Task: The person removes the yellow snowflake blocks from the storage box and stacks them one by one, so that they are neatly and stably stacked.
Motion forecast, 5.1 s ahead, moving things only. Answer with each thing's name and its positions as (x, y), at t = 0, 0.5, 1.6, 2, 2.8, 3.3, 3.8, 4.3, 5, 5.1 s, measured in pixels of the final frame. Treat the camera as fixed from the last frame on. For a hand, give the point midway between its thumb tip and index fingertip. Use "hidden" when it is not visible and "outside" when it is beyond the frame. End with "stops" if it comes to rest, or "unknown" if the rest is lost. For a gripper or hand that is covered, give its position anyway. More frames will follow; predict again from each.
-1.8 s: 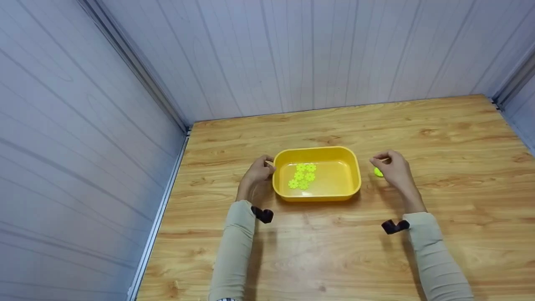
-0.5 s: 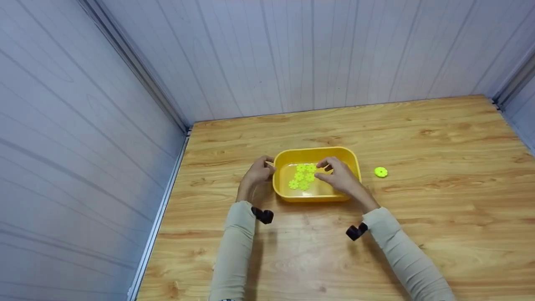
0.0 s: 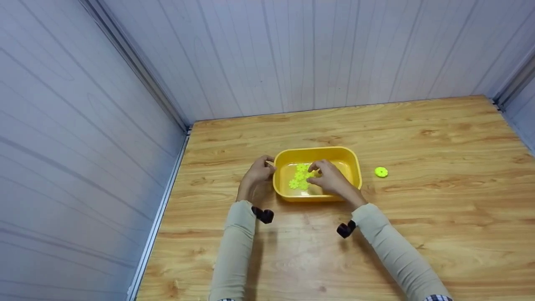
yellow snowflake block: (303, 185) (303, 185) (303, 187) (303, 187) (319, 170) (338, 161) (357, 159) (374, 161) (381, 171) (380, 171)
right hand: (305, 174) (302, 179) (302, 184) (302, 182) (321, 164) (341, 157) (360, 154) (377, 158) (386, 166) (386, 167)

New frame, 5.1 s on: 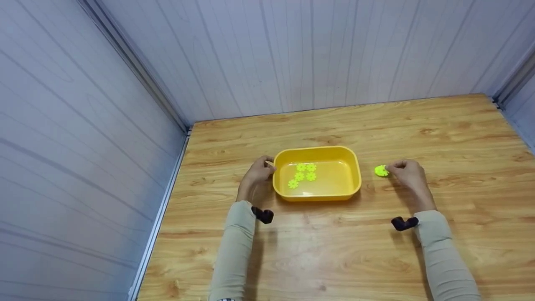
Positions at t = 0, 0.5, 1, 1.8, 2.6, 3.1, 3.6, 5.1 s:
right hand: (386, 166) (384, 166) (386, 162) (372, 148) (334, 152) (314, 163) (300, 172) (292, 183)

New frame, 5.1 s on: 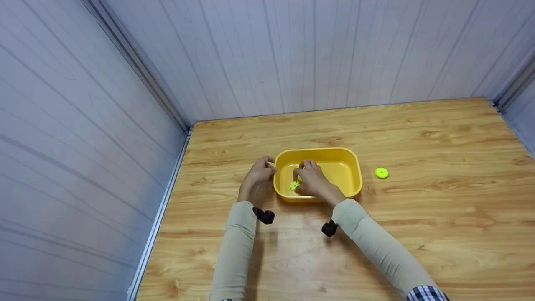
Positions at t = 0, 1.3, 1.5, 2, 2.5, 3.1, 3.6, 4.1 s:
yellow snowflake block: (294, 186) (301, 179) (305, 175) (321, 166) (344, 159) (364, 159) (377, 164) (381, 171)
right hand: (293, 184) (302, 174) (307, 171) (323, 162) (347, 155) (366, 155) (381, 161) (385, 168)

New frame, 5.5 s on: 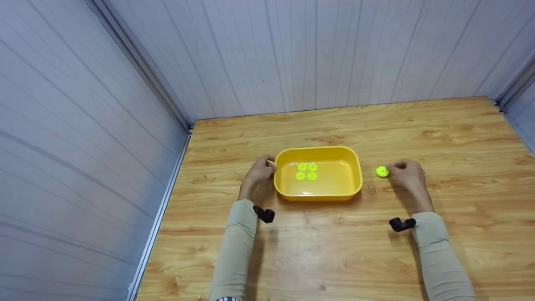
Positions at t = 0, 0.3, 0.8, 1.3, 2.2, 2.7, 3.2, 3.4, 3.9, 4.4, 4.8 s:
right hand: (387, 164) (384, 159) (372, 153) (350, 151) (318, 161) (311, 169) (310, 174) (312, 176) (311, 175) (314, 170) (319, 166)

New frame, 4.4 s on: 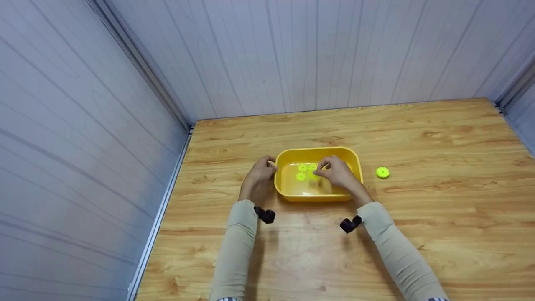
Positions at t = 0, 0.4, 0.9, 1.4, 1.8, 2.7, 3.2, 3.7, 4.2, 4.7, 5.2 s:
yellow snowflake block: (313, 175) (318, 170) (334, 161) (354, 157) (371, 159) (382, 171) stops
right hand: (314, 171) (320, 166) (337, 158) (356, 154) (373, 157) (386, 169) (387, 167) (388, 166) (387, 160) (370, 152) (342, 153)

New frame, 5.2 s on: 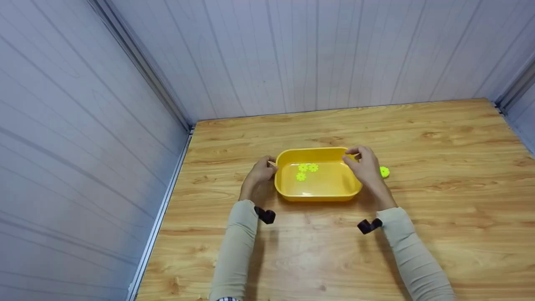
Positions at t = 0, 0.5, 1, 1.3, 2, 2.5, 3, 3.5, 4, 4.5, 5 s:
yellow snowflake block: (301, 176) (301, 176) (301, 176) (301, 176) (299, 176) (300, 178) (301, 178) (307, 172) (319, 165) (337, 157) (358, 157)
right hand: (342, 153) (320, 159) (309, 164) (304, 169) (299, 176) (300, 176) (300, 173) (309, 168) (321, 162) (340, 154) (361, 153)

